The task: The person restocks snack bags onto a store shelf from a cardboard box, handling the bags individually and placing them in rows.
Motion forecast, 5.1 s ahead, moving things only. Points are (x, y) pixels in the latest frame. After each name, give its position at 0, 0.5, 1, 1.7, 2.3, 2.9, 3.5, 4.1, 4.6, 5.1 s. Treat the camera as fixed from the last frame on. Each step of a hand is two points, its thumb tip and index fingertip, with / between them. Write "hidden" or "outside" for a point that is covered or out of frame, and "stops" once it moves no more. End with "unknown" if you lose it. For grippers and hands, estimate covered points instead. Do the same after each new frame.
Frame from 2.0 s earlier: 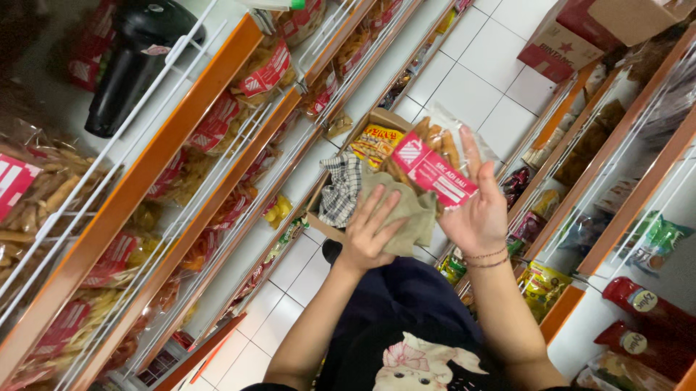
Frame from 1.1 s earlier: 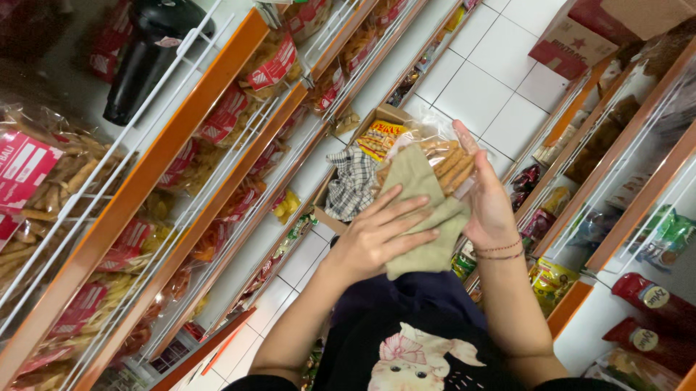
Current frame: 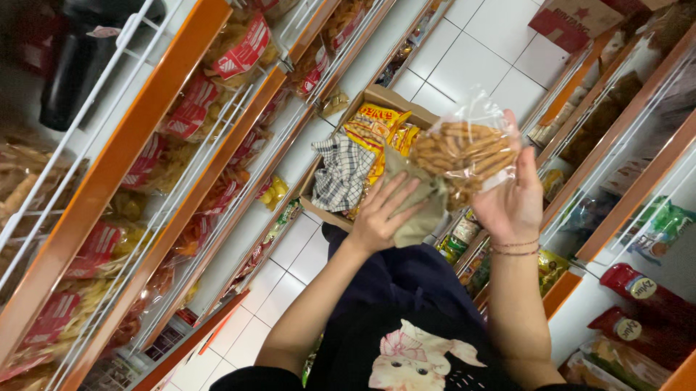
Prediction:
clear bag of snack sticks with red label: (465, 152) (466, 180) (433, 172) (390, 146) (399, 150) (393, 169) (421, 185) (413, 144) (420, 165) (369, 164)
olive green cloth: (413, 198) (380, 121) (383, 132) stops
black and white checkered cloth: (340, 172) (340, 172) (339, 152) (314, 195) (297, 201) (298, 200) (313, 188) (337, 178) (336, 167) (281, 266)
left hand: (407, 212)/(421, 195) (399, 151)/(380, 115) (354, 190)/(340, 150) (397, 211)/(394, 182) (343, 188)/(327, 167) (386, 218)/(350, 186) (403, 229)/(410, 209) (379, 206)/(385, 192) (371, 172)/(360, 147) (349, 202)/(347, 176)
right hand: (531, 146)/(504, 112) (518, 168)/(489, 150) (474, 158)/(447, 146) (417, 154)/(387, 136) (469, 143)/(442, 103) (406, 167)/(418, 115) (422, 172)/(394, 153) (465, 138)/(426, 114) (425, 189)/(436, 137) (379, 198)/(383, 146)

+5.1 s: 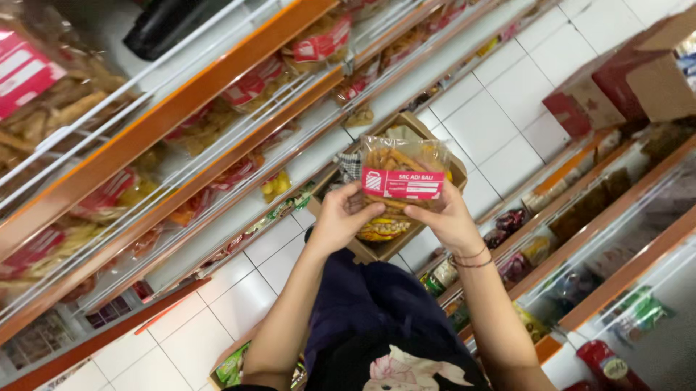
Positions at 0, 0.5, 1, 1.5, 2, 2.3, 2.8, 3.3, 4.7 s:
clear bag of snack sticks with red label: (403, 177) (296, 202) (22, 220) outside outside (23, 139) (48, 101) (42, 98) (409, 96)
black barcode scanner: (174, 22) (174, 22) (174, 22) (174, 22) (174, 22) (174, 22) (174, 22) (174, 22) (267, 7)
left hand: (382, 207)/(382, 185) (268, 268)/(247, 228) (11, 314)/outside outside outside (30, 234)/outside (49, 192)/outside (61, 190)/outside (282, 58)/outside
right hand: (408, 208)/(417, 164) (321, 222)/(317, 179) (119, 230)/(95, 167) outside (19, 231)/outside (110, 154)/(79, 87) (136, 132)/(99, 57) (140, 131)/(104, 62) (398, 133)/(444, 95)

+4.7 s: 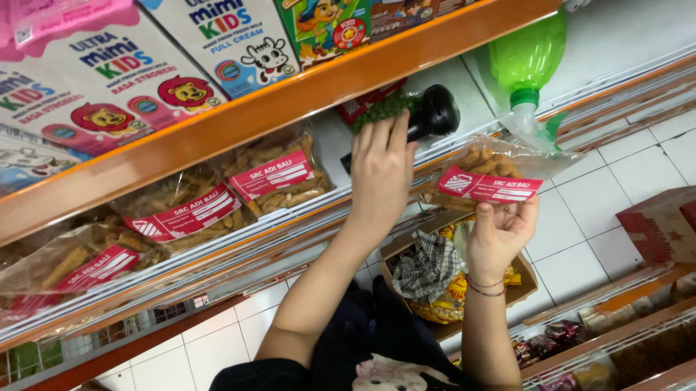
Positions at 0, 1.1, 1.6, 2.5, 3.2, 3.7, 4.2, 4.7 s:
clear bag of snack sticks with red label: (492, 177) (557, 255) (544, 278) (335, 205) (320, 136) (308, 123) (300, 120) (301, 117)
black barcode scanner: (419, 122) (450, 262) (463, 282) (453, 274) stops
left hand: (415, 147)/(406, 113) (448, 256)/(443, 249) (468, 273)/(463, 267) (327, 221)/(310, 190) (312, 170)/(282, 161) (313, 163)/(289, 159) (313, 163)/(296, 153) (310, 170)/(295, 151)
right hand: (482, 201)/(517, 179) (548, 279)/(574, 275) (529, 301)/(546, 301) (375, 192)/(391, 177) (396, 127)/(409, 112) (386, 121)/(394, 112) (377, 123)/(378, 110) (377, 135)/(373, 117)

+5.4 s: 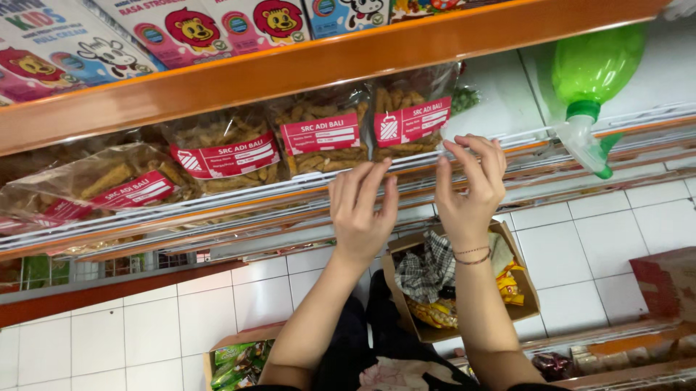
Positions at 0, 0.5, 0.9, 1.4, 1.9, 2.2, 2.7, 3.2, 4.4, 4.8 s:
black and white checkered cloth: (425, 269) (425, 269) (425, 269) (423, 279) (457, 273) (477, 312) (461, 318) (465, 329) stops
clear bag of snack sticks with red label: hidden hidden hidden hidden hidden (462, 294) (457, 288) (478, 277) (462, 246) (467, 184)
left hand: (390, 177)/(387, 159) (463, 227)/(465, 208) (481, 281)/(486, 270) (441, 307)/(465, 272) (488, 284)/(485, 253) (463, 281)/(464, 261) (450, 282)/(447, 271) (475, 271)/(471, 259) (438, 275)/(418, 217) (417, 221)/(397, 192)
right hand: (443, 159)/(447, 143) (511, 227)/(521, 215) (533, 297)/(535, 291) (502, 317)/(504, 310) (505, 296)/(506, 283) (507, 306)/(517, 301) (475, 310)/(493, 303) (489, 291)/(499, 282) (447, 248)/(459, 226) (459, 210)/(495, 166)

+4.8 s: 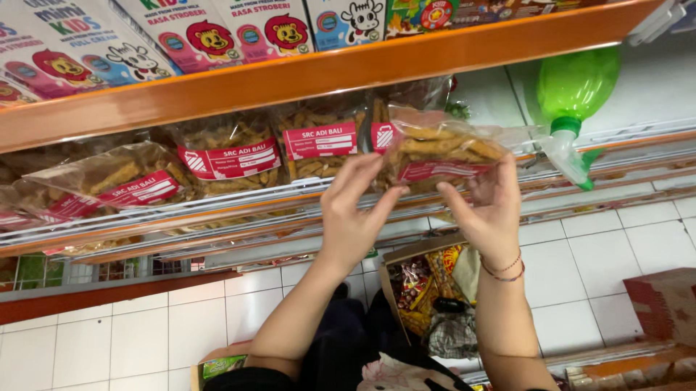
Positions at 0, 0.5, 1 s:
clear bag of snack sticks with red label: (446, 152) (437, 118) (437, 122)
left hand: (401, 190)/(382, 160) (401, 155)/(382, 137) (396, 159)/(379, 146)
right hand: (442, 185)/(475, 143) (443, 140)/(464, 123) (453, 144)/(463, 139)

